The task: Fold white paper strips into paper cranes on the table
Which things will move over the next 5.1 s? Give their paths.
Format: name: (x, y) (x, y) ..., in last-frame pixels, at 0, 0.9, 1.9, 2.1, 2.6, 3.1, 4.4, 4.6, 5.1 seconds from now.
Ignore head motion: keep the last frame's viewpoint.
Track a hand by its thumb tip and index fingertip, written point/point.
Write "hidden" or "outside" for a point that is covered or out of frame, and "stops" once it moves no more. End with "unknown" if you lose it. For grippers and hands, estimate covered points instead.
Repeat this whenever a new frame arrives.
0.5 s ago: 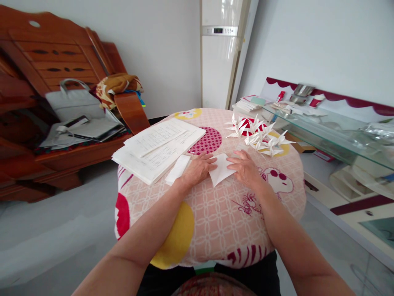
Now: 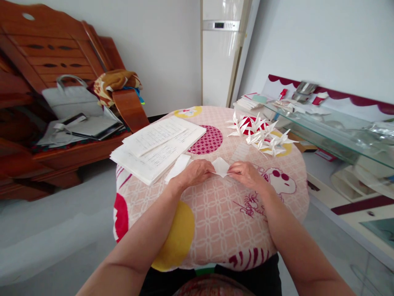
right hand: (230, 174)/(229, 178) (231, 169)/(225, 168) (230, 168)/(225, 167) (230, 168)/(224, 167) (235, 171)/(230, 169) (235, 166)/(231, 168) (228, 173)/(227, 172) stops

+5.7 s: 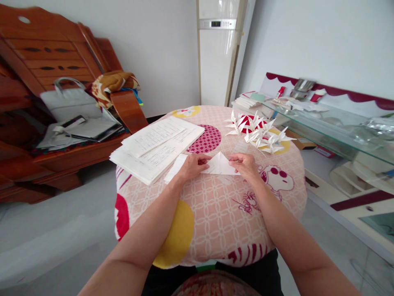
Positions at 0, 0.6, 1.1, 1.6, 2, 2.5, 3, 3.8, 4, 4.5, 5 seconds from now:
white paper square: (220, 165) (224, 159) (221, 155) (224, 169) (225, 172) (221, 166) stops
left hand: (208, 166)/(213, 160) (213, 162)/(212, 163) (209, 155)/(209, 153) (216, 168)/(223, 152) (215, 176)/(224, 174) (215, 175)/(220, 176) (211, 167)/(204, 174) (206, 165)/(204, 168) stops
right hand: (229, 163)/(227, 158) (234, 156)/(234, 159) (234, 157)/(235, 154) (232, 163)/(229, 154) (227, 166)/(227, 156) (230, 176)/(223, 176) (232, 170)/(234, 173) (234, 167)/(234, 172) stops

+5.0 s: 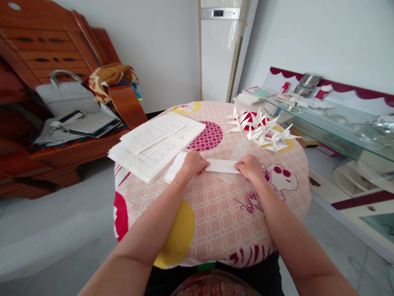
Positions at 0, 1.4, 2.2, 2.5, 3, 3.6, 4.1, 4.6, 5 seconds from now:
left hand: (208, 165)/(206, 169) (207, 163)/(204, 166) (222, 181)/(224, 168) (223, 185)/(225, 170) (223, 185)/(225, 169) (222, 185)/(225, 171) (223, 185)/(225, 171) (222, 185)/(223, 173) (221, 185)/(222, 175)
right hand: (237, 165)/(237, 170) (238, 165)/(238, 169) (237, 165)/(237, 169) (237, 165)/(237, 168) (237, 165)/(237, 169) (237, 164)/(238, 168) (237, 161)/(235, 161) (229, 171)/(227, 173) (238, 174)/(238, 175)

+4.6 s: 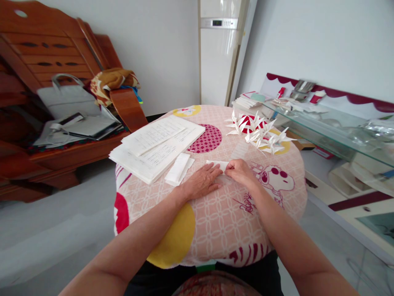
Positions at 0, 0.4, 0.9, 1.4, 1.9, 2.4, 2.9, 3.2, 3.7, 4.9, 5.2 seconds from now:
left hand: (221, 186)/(222, 174) (221, 186)/(221, 177) (220, 185)/(220, 178) (205, 173)/(205, 173) (209, 173)/(208, 148) (215, 178)/(218, 153) (210, 168)/(211, 169) (209, 177)/(219, 175) (212, 171)/(211, 175) (204, 166)/(201, 154) (204, 166)/(201, 153)
right hand: (228, 172)/(226, 175) (236, 175)/(236, 176) (227, 172)/(226, 174) (227, 172)/(226, 173) (231, 164)/(224, 154) (232, 165)/(229, 165) (234, 162)/(234, 162) (230, 173)/(223, 171) (231, 172)/(235, 178) (233, 167)/(234, 172) (232, 167)/(234, 172)

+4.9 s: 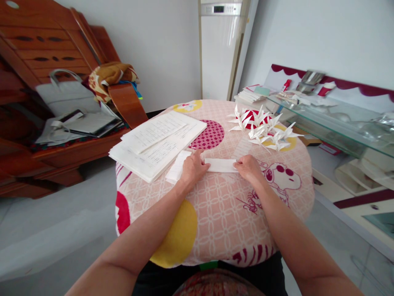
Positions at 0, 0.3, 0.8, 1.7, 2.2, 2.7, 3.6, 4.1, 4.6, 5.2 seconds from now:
white paper square: (221, 165) (221, 166) (221, 165) (224, 165) (220, 163) (222, 164) (220, 165) (221, 165) (219, 163) (217, 155)
left hand: (205, 164)/(203, 151) (206, 164)/(203, 150) (206, 164)/(203, 151) (209, 171)/(222, 169) (211, 174)/(224, 173) (211, 174)/(222, 174) (204, 173)/(213, 176) (201, 162)/(208, 155) (208, 167)/(212, 146) (206, 162)/(211, 153)
right hand: (236, 164)/(237, 170) (235, 164)/(237, 169) (235, 164)/(238, 169) (235, 163)/(237, 168) (228, 165)/(225, 167) (230, 173)/(228, 173) (230, 170)/(227, 171) (233, 160)/(229, 157) (229, 163)/(222, 155) (234, 160)/(231, 160)

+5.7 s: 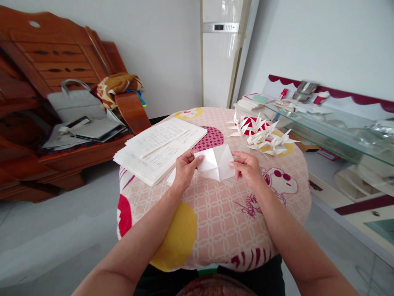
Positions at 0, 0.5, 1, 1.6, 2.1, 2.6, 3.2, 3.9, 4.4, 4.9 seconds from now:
white paper square: (216, 163) (217, 162) (217, 166) (218, 167) (217, 166) (218, 172) (219, 174) stops
left hand: (204, 156)/(202, 155) (211, 163)/(208, 156) (210, 163)/(209, 159) (210, 162)/(211, 162) (210, 163)/(213, 164) (216, 165)/(216, 167) (218, 166)/(217, 168) (216, 166)/(215, 169) (218, 167)/(216, 170) (218, 166)/(215, 167)
right hand: (229, 163)/(228, 155) (228, 164)/(227, 156) (225, 163)/(225, 160) (229, 162)/(226, 162) (228, 165)/(223, 166) (223, 166)/(220, 170) (223, 169)/(221, 172) stops

